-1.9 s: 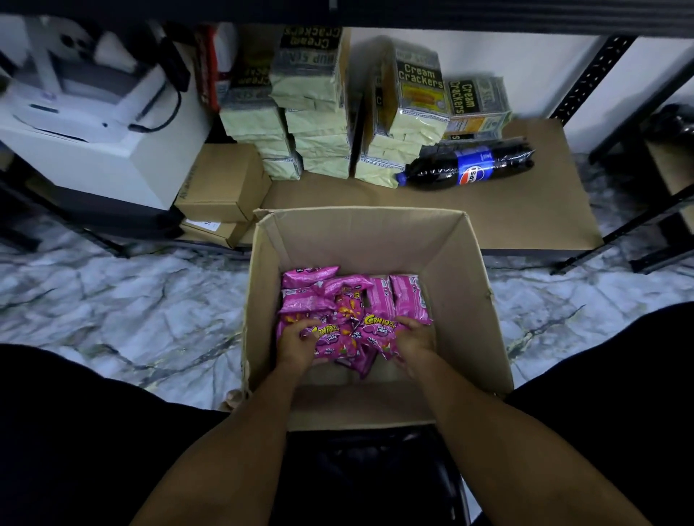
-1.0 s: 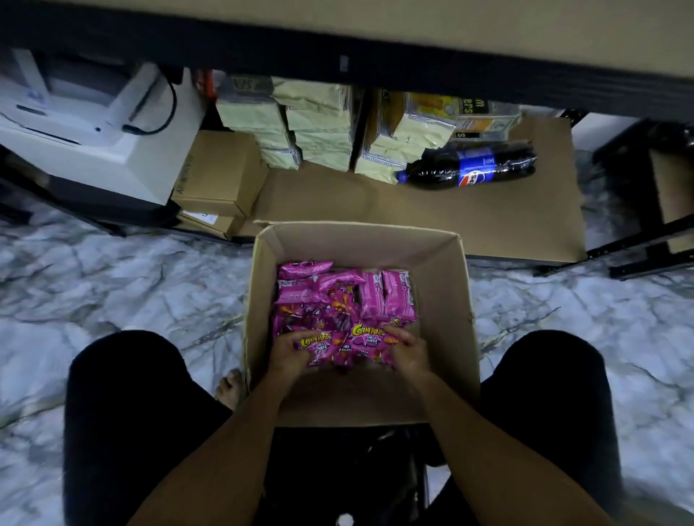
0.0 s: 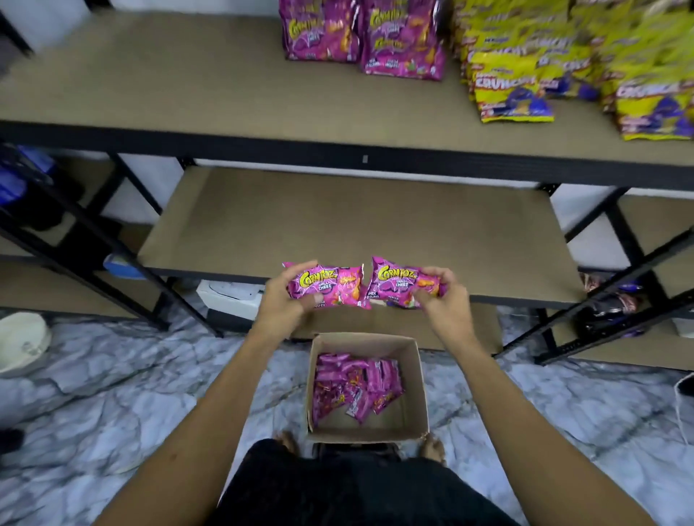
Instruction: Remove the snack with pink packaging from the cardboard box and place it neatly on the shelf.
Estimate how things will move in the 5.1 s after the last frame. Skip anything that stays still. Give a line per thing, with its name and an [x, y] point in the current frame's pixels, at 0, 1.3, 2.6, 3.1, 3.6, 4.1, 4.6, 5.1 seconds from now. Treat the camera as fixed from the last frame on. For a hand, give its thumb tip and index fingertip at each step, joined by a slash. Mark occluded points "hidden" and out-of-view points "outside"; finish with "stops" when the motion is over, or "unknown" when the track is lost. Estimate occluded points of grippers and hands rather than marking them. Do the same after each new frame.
pink Corntoz snack packet: [326, 284] outside outside outside hidden hidden hidden hidden
pink Corntoz snack packet: [403, 283] outside outside outside hidden hidden hidden hidden
left hand: [324, 301]/[321, 265] [313, 36]/outside outside [347, 124]/[341, 65] [335, 311]/[336, 301] [343, 347]/[343, 342] [337, 361]/[337, 347] [334, 351]/[335, 331]
right hand: [414, 293]/[420, 274] [425, 22]/outside outside [411, 135]/[411, 89] [385, 320]/[387, 309] [379, 358]/[382, 350] [374, 368]/[373, 363] [376, 359]/[379, 349]

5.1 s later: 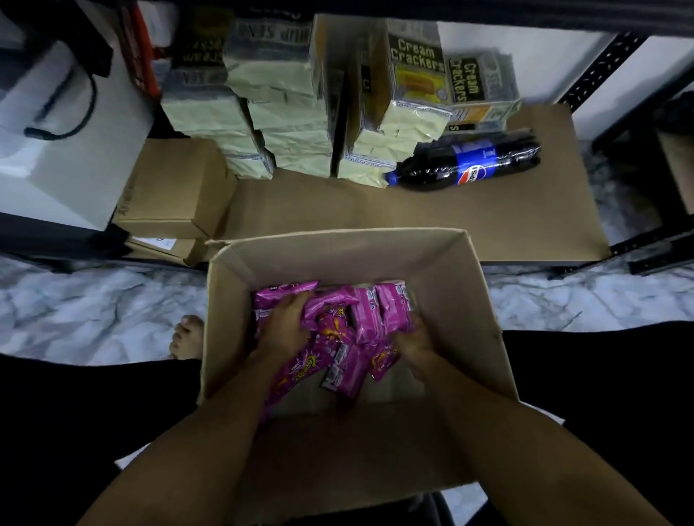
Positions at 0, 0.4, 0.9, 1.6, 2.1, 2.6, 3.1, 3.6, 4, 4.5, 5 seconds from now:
pink Corntoz snack packet: [329, 300] [348, 295] [321, 318] [325, 327] [323, 334] [313, 320] [302, 319] [297, 258] hidden hidden hidden
pink Corntoz snack packet: [395, 306] [407, 311] [391, 311] [398, 324] [374, 336] [375, 314] [361, 315] [397, 258] hidden hidden hidden
left hand: [308, 328]/[308, 290] [334, 318]/[334, 289] [303, 314]/[297, 318] [320, 328]/[309, 327] [319, 331]/[323, 325] [319, 332]/[288, 302] [314, 332]/[308, 301] [322, 295]/[310, 245] unknown
right hand: [388, 336]/[392, 318] [403, 338]/[411, 327] [382, 326]/[393, 308] [400, 339]/[398, 335] [387, 343]/[383, 330] [383, 329]/[391, 309] [373, 332]/[372, 302] [414, 275]/[405, 231] unknown

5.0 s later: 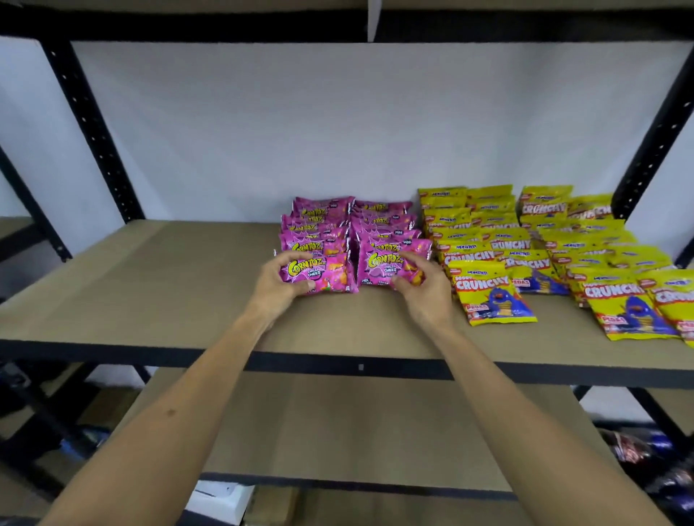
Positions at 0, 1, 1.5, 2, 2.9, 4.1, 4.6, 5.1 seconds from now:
pink Corntoz snack packet: [318, 272] [324, 232] [317, 275] stops
pink Corntoz snack packet: [393, 262] [395, 226] [382, 273] stops
left hand: [318, 288]/[315, 261] [308, 241]/[305, 212] [333, 354]/[329, 315] outside/[332, 510] outside outside outside outside
right hand: [392, 276]/[398, 250] [406, 232]/[412, 208] [383, 376]/[379, 343] outside/[391, 525] outside outside outside outside

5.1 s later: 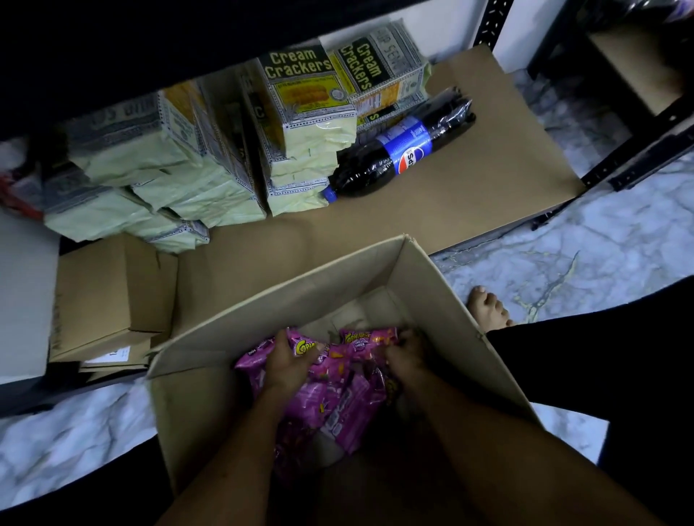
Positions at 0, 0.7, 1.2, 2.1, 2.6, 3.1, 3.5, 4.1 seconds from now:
pink Corntoz snack packet: [318, 356] [277, 435] outside hidden hidden hidden hidden hidden
pink Corntoz snack packet: [369, 344] [347, 467] outside hidden hidden hidden hidden hidden
left hand: [322, 346]/[302, 333] [274, 408]/[271, 380] [261, 468]/[230, 426] outside unknown
right hand: [371, 354]/[377, 345] [364, 382]/[349, 359] [361, 405]/[345, 397] outside/[42, 402] unknown

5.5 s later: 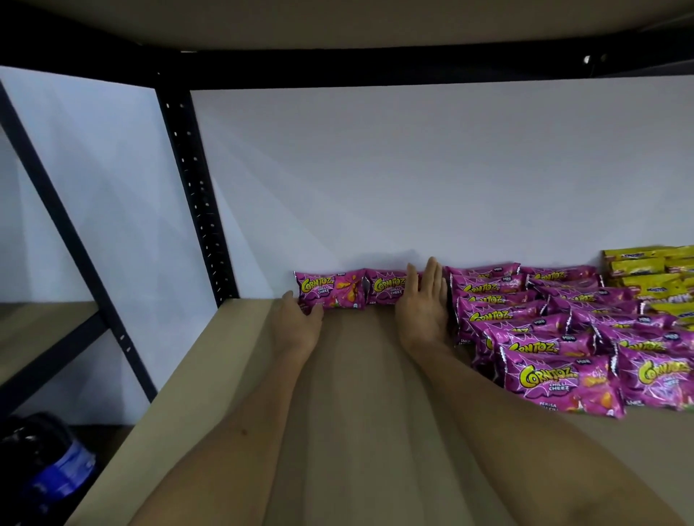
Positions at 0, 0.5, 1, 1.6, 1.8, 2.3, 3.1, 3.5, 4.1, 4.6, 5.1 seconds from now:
pink Corntoz snack packet: [330, 290] [341, 280] stops
pink Corntoz snack packet: [393, 286] [422, 277] stops
left hand: [319, 305]/[300, 302] [322, 365]/[322, 367] outside/[381, 470] outside outside outside outside outside outside outside outside
right hand: [415, 299]/[416, 267] [394, 356]/[395, 343] outside/[490, 525] outside outside outside outside outside outside outside outside

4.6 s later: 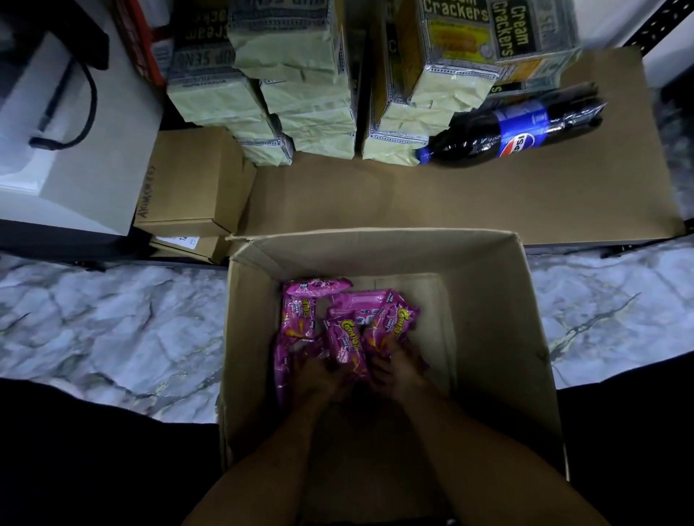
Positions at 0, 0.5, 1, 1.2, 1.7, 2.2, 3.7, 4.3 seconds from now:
pink Corntoz snack packet: [346, 347] [359, 354] [351, 364] [358, 368] [352, 368] [342, 355] hidden hidden
pink Corntoz snack packet: [391, 323] [414, 306] [412, 304] [412, 315] [401, 327] [399, 359] hidden hidden
left hand: [353, 363]/[334, 359] [342, 358]/[344, 338] [341, 360]/[356, 320] [353, 353]/[366, 329] [350, 363]/[340, 353] [330, 354]/[330, 337] unknown
right hand: [384, 337]/[373, 348] [407, 317]/[421, 329] [407, 316]/[408, 319] [417, 328]/[437, 312] [406, 335]/[413, 321] [413, 341]/[407, 324] unknown

